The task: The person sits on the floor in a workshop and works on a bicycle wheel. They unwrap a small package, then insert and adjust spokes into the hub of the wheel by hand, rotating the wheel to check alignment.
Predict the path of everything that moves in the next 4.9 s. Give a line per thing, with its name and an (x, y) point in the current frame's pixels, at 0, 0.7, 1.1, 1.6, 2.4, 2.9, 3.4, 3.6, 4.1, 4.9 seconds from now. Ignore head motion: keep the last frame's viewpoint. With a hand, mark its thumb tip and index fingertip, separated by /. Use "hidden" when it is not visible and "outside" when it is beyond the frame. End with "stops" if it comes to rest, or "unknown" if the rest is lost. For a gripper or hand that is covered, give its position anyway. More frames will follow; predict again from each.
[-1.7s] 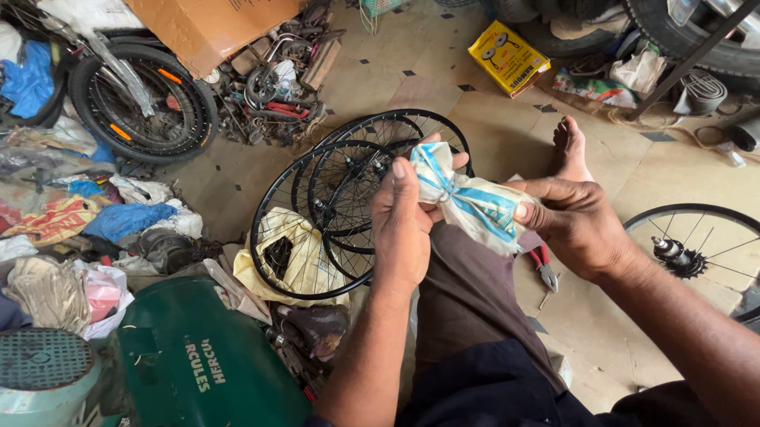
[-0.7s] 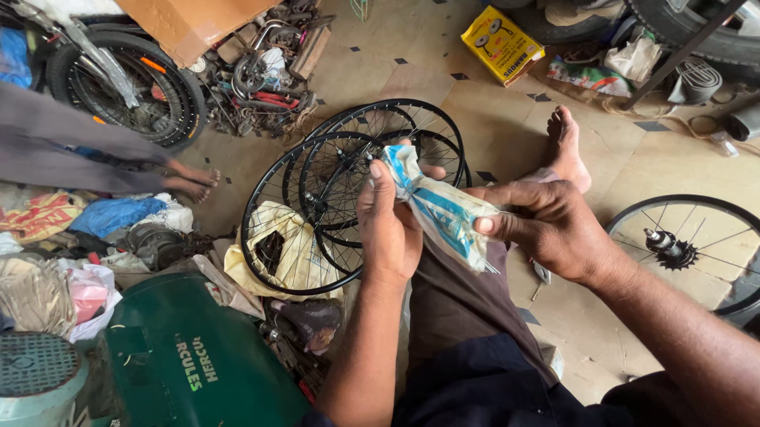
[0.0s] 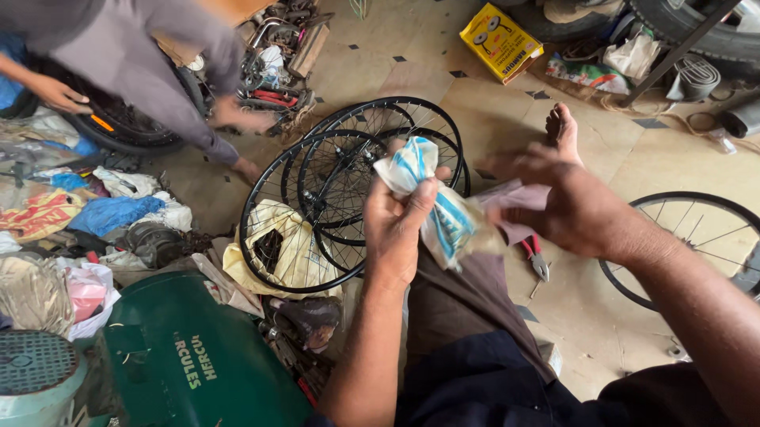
white and blue plastic spoke packet: (432, 204) (477, 202) (496, 202) (498, 232) (449, 245) (442, 248) (465, 214) (483, 221) (510, 236) (479, 259)
rubber band: (440, 192) (475, 197) (496, 205) (528, 198) (497, 212) (538, 232) (573, 248) stops
left hand: (431, 182)/(417, 149) (494, 225)/(462, 155) (509, 211)/(499, 172) (512, 221)/(518, 180) (448, 222)/(462, 173) (396, 190)/(446, 192) (461, 223)/(446, 182) (471, 218)/(464, 192) (459, 215)/(449, 177) (421, 202)/(471, 203)
right hand: (489, 215)/(473, 171) (515, 218)/(497, 195) (516, 224)/(520, 208) (550, 182)/(553, 204) (522, 226)/(527, 235) (561, 198)/(589, 162) (564, 168)/(562, 154) (513, 227)/(520, 168) (523, 205)/(494, 188) (503, 244)/(482, 218)

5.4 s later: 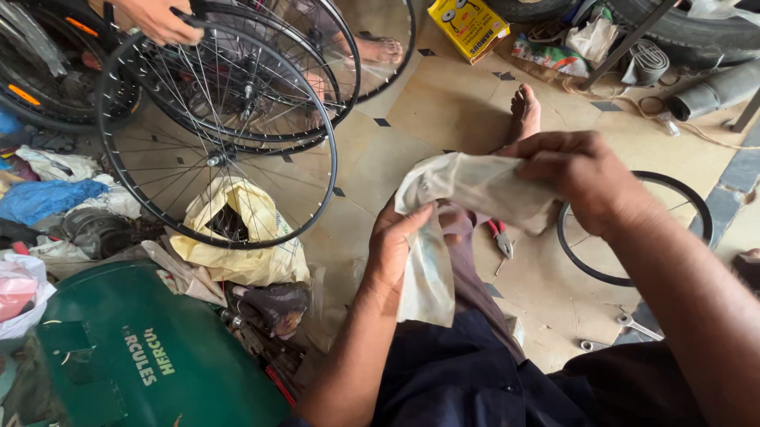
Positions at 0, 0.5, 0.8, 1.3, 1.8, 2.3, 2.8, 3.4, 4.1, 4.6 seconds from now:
white and blue plastic spoke packet: (445, 196) (443, 218) (439, 199) (469, 142) (497, 183) (480, 275) (483, 302) (478, 290) (448, 290) (454, 274)
bundle of short silver spokes: hidden hidden hidden hidden hidden hidden hidden (509, 255) (540, 276) (540, 276)
left hand: (425, 208)/(431, 179) (422, 196)/(426, 190) (331, 150)/(296, 126) (459, 209)/(457, 195) (453, 229)/(464, 234) (453, 277)/(468, 266) (458, 310)/(460, 304) (437, 295)/(442, 297) (397, 301)/(405, 302) (409, 301)/(413, 301)
right hand: (529, 169)/(509, 156) (485, 241)/(475, 239) (470, 224)/(457, 240) (471, 212)/(466, 205) (520, 159)/(541, 159) (508, 256)/(504, 248) (507, 304)/(504, 298) (544, 231)/(529, 226) (588, 251)/(614, 241) (498, 306)/(480, 304)

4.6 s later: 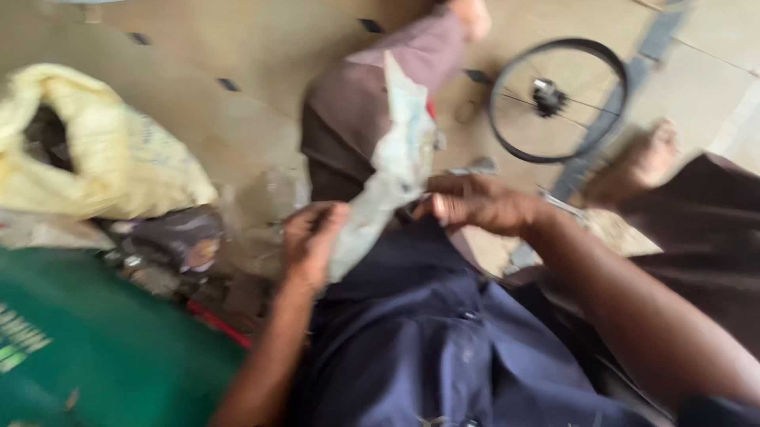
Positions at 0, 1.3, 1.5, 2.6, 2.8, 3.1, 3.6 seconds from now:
white and blue plastic spoke packet: (386, 172) (492, 129) (492, 133) (267, 97) (327, 97) (370, 158) (396, 167)
left hand: (342, 208)/(346, 206) (382, 169)/(393, 183) (387, 180)/(395, 184) (266, 151)/(272, 156) (338, 174)/(349, 194) (362, 177)/(371, 180) (382, 188)/(380, 193)
right hand: (438, 198)/(415, 199) (462, 157)/(451, 145) (457, 158)/(458, 138) (583, 109)/(551, 119) (606, 131)/(581, 138) (648, 168)/(626, 169) (636, 164)/(614, 166)

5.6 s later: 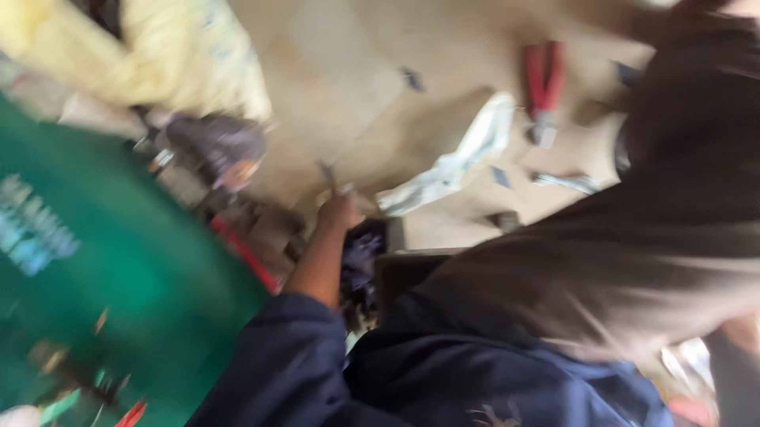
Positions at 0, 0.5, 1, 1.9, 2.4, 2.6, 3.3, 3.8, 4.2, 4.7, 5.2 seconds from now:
white and blue plastic spoke packet: (457, 164) (457, 164) (457, 164) (457, 164) (472, 143) (459, 161) (457, 147) stops
handful of small metal spoke nipples: (338, 193) (305, 160) (295, 60) hidden hidden (488, 115) (488, 115) (488, 115) (488, 115) (495, 129) (474, 116)
left hand: (369, 214)/(356, 181) (324, 149)/(313, 127) (291, 8)/outside (373, 128)/(369, 123) (384, 121)/(379, 118) (362, 98)/(357, 97) (344, 18)/(340, 23) (632, 9)/outside (593, 94)/outside (540, 175)/(622, 40) (531, 158)/(553, 85)
right hand: (678, 168)/(704, 147) outside (747, 338)/outside (531, 369)/(535, 347) (553, 327)/(578, 305) (554, 327)/(578, 303) (549, 307)/(566, 281) (473, 199)/(492, 169) (486, 136)/(512, 129) (433, 152)/(454, 110) (404, 153)/(404, 117)

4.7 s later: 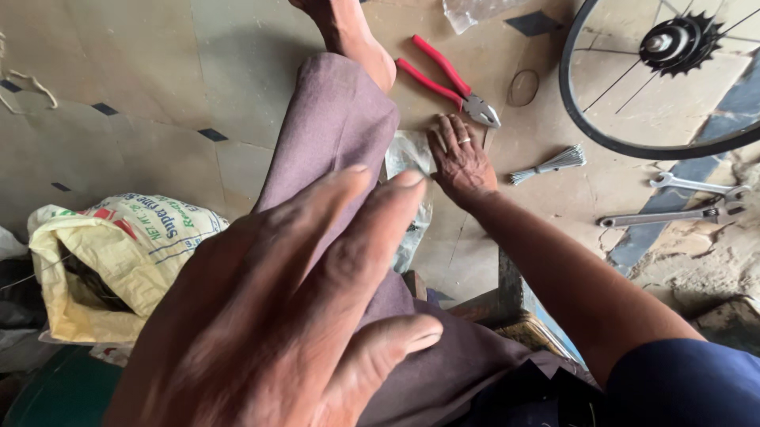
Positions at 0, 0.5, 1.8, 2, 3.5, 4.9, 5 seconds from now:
small black bicycle wheel with sprocket hub: (686, 45) (686, 45) (686, 45) (686, 45) (686, 45) (592, 46) (607, 55)
handful of small metal spoke nipples: (442, 154) (414, 156) (477, 163) (507, 170) (508, 182) stops
left hand: (415, 341)/(394, 193) (382, 353)/(369, 255) (425, 365)/(401, 212) (428, 370)/(417, 217) (479, 201)/(468, 80) outside outside
right hand: (425, 165)/(418, 116) (399, 183)/(378, 152) (466, 172)/(457, 162) (490, 181)/(482, 164) (646, 128)/(652, 117) (516, 107)/(547, 81) (516, 126)/(537, 78)

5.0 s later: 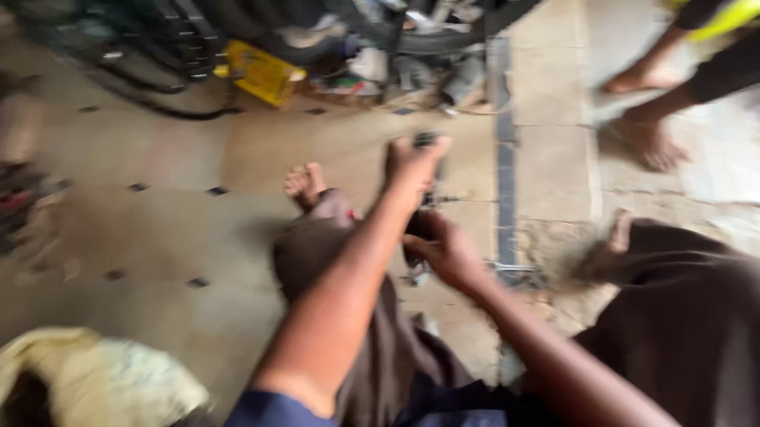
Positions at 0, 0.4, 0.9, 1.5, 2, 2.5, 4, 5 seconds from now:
small black bicycle wheel with sprocket hub: (425, 192) (484, 149) (436, 155) (435, 157) (467, 162) (498, 161) (590, 142) (510, 111)
left hand: (460, 129)/(445, 142) (479, 134)/(469, 119) (380, 148)/(380, 137) (365, 158)/(364, 152) (398, 166)/(389, 155) (434, 187)/(426, 163) (607, 217)/(594, 170) (516, 137)/(528, 140)
right hand: (401, 239)/(408, 219) (544, 168)/(537, 164) (446, 160)/(469, 153) (429, 165)/(457, 149) (439, 183)/(481, 157) (463, 176)/(501, 159) (623, 143)/(609, 145) (710, 160)/(683, 149)

